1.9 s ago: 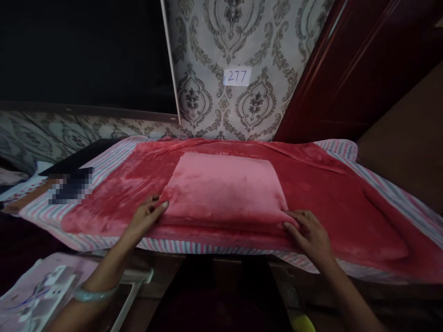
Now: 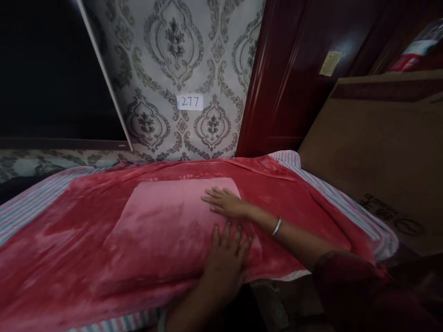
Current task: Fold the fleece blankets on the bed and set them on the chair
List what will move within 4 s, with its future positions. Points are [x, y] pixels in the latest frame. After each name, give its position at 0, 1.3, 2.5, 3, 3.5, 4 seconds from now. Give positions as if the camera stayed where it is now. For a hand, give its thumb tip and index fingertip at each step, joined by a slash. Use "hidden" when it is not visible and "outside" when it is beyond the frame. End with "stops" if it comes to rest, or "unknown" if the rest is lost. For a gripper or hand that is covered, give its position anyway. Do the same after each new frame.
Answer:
left hand: [246, 268]/[250, 235] [200, 284]/[197, 250] [161, 267]/[156, 243] [159, 272]/[159, 247] [154, 270]/[156, 246] [209, 281]/[204, 248]
right hand: [210, 208]/[202, 197] [159, 229]/[148, 216] [137, 235]/[124, 224] [141, 198]/[139, 193] [149, 191]/[147, 180] [171, 222]/[161, 210]

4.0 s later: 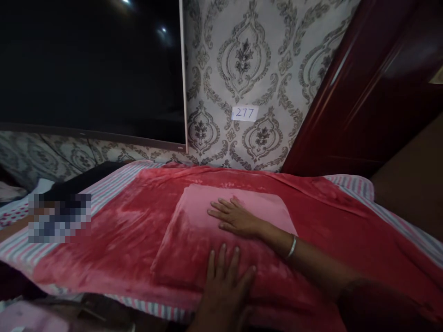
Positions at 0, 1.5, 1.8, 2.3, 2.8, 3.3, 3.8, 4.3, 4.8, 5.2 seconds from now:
left hand: [251, 303]/[251, 265] [292, 309]/[302, 279] [290, 307]/[299, 280] [293, 302]/[303, 275] [215, 243]/[210, 221] [192, 244]/[192, 224] [179, 251]/[181, 231] [243, 299]/[255, 271] [282, 305]/[296, 274] [255, 237]/[262, 220]
right hand: [217, 225]/[208, 211] [250, 202]/[245, 193] [252, 194]/[248, 189] [270, 229]/[264, 211] [270, 254]/[265, 233] [280, 259]/[272, 238] [301, 282]/[288, 256] [267, 293]/[257, 265] [265, 290]/[256, 267] [266, 287]/[258, 266]

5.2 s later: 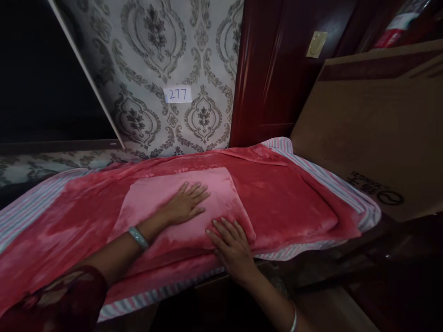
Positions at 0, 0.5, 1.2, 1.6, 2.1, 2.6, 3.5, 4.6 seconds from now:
left hand: [205, 210]/[210, 195] [231, 208]/[239, 197] [227, 174]/[229, 173] [230, 174]/[231, 169] [207, 229]/[220, 211] [192, 183]/[196, 176] [176, 225]/[189, 210] [156, 188]/[160, 180]
right hand: [216, 245]/[206, 232] [227, 238]/[219, 221] [227, 238]/[221, 224] [230, 240]/[222, 224] [196, 248]/[190, 230] [200, 249]/[190, 229] [142, 278]/[128, 255] [141, 280]/[131, 250]

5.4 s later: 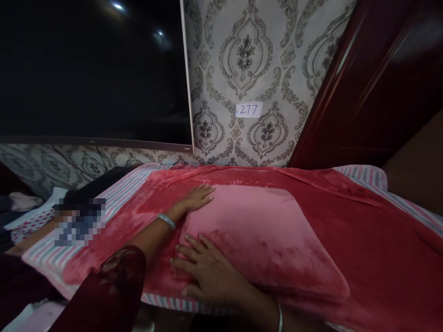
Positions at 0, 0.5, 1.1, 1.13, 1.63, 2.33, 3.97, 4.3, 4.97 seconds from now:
folded pink fleece blanket: [249, 232] [249, 232] [249, 232] [249, 232] [249, 232] [249, 232] [276, 233] [276, 230] [251, 223]
left hand: [212, 197]/[213, 189] [208, 190]/[207, 182] [200, 252]/[207, 230] [198, 255]/[206, 231] [191, 270]/[197, 242] [180, 275]/[196, 245] [236, 240]/[218, 219] [242, 234]/[215, 206] unknown
right hand: [179, 298]/[170, 264] [181, 299]/[172, 265] [308, 290]/[301, 259] [309, 292]/[304, 260] [317, 290]/[316, 260] [228, 279]/[221, 249] [329, 221]/[324, 222] [329, 215]/[327, 215] [334, 238]/[328, 239]

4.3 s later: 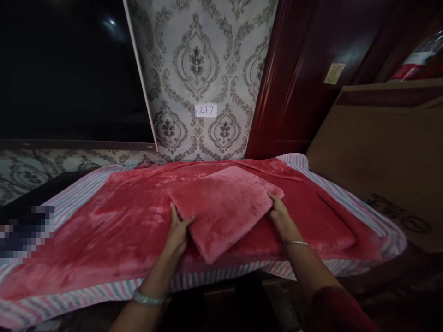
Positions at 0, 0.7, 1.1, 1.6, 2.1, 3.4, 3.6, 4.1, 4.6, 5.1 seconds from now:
folded pink fleece blanket: [224, 207] [209, 206] [206, 206] [204, 210] [204, 209] stops
right hand: [264, 191]/[264, 192] [266, 206]/[263, 209] [260, 204]/[259, 197] [249, 193]/[246, 191] [245, 188]/[244, 181] [234, 185]/[237, 180] [235, 185]/[238, 179] [244, 213]/[242, 201] [250, 228]/[248, 208] [268, 229]/[250, 212]

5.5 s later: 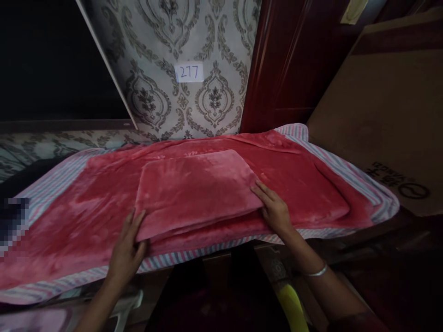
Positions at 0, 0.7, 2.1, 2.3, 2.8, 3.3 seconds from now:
left hand: [142, 236]/[144, 211] [181, 175]/[188, 162] [199, 190]/[202, 174] [196, 200]/[200, 182] [174, 203]/[177, 190] [143, 207]/[130, 198]
right hand: [265, 206]/[249, 188] [209, 190]/[196, 181] [214, 187]/[212, 173] [215, 188]/[213, 175] [231, 185]/[229, 174] [248, 184]/[251, 174]

